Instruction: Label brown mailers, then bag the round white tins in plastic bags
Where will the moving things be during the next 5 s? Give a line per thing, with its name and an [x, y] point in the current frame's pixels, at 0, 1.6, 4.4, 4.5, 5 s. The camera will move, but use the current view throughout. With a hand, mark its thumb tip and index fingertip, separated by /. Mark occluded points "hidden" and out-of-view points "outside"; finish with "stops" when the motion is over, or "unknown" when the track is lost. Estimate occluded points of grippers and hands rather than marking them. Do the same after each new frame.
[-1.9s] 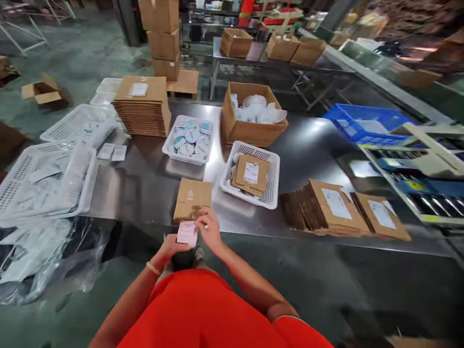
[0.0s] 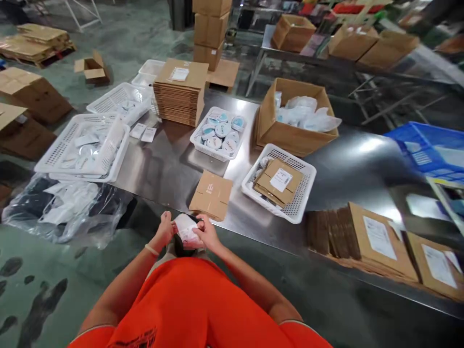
brown cardboard mailer: [212, 195] [211, 195] [282, 177] [282, 177] hidden
brown cardboard mailer: hidden hidden [211, 195] [211, 196] [275, 178]
left hand: [175, 210]/[173, 211] [192, 214]/[191, 206] [188, 218]/[188, 219] [190, 211]/[190, 203] [199, 224]/[199, 218]
right hand: [191, 230]/[193, 224] [213, 189]/[222, 182] [203, 191]/[210, 180] [218, 191]/[225, 184] [282, 189]/[283, 191]

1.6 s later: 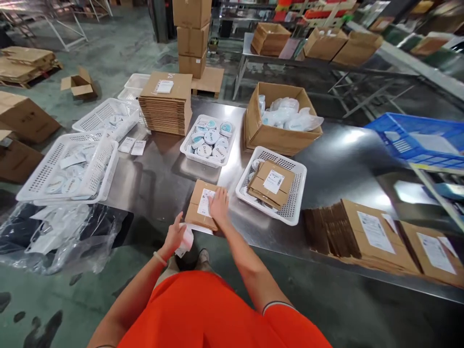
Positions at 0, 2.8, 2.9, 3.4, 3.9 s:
brown cardboard mailer: [205, 205] [272, 182] [272, 182] hidden hidden
brown cardboard mailer: hidden [205, 205] [205, 206] [265, 183] [274, 181]
left hand: [187, 227]/[186, 219] [183, 232]/[183, 233] [185, 225]/[184, 216] [195, 239]/[195, 232] [169, 220]/[170, 222]
right hand: [207, 199]/[215, 190] [197, 202]/[203, 189] [212, 200]/[218, 192] [273, 194]/[275, 195] [187, 238]/[189, 234]

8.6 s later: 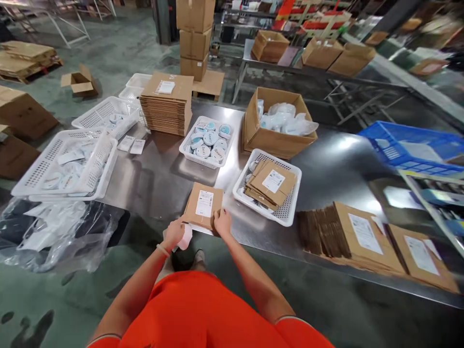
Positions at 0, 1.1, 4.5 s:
strip of shipping labels: [184, 237] [191, 250] [100, 248]
brown cardboard mailer: [204, 206] [269, 184] hidden
left hand: [187, 226]/[188, 218] [191, 237]/[188, 227] [54, 239]/[52, 241]
right hand: [217, 209]/[219, 206] [191, 230]/[193, 227] [117, 244]/[120, 240]

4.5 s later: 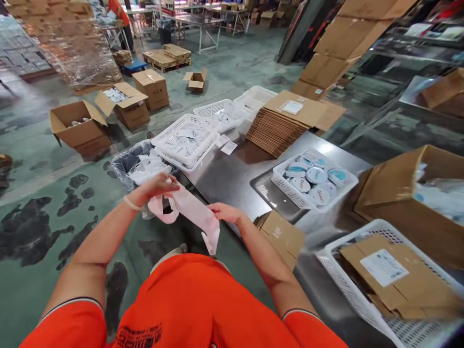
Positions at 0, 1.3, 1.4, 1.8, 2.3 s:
strip of shipping labels: [197, 215] [180, 166] [178, 166] [160, 162] [163, 155]
torn white label backing paper: [162, 205] [142, 156] [142, 156] [136, 148] hidden
right hand: [207, 220]/[204, 217] [175, 153]/[180, 161] [172, 154]/[178, 161] [158, 150]/[162, 158] [167, 144]/[171, 152]

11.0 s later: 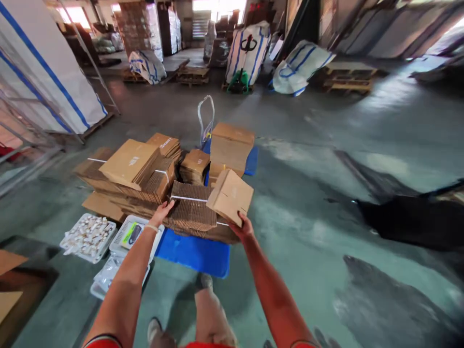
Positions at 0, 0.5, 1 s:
stack of unlabeled brown mailers: [231, 196] [254, 205] [269, 226]
left hand: [175, 201]/[172, 204] [215, 214]/[206, 204] [239, 233]/[235, 223]
right hand: [239, 214]/[238, 213] [260, 222]/[258, 219] [271, 240]/[272, 238]

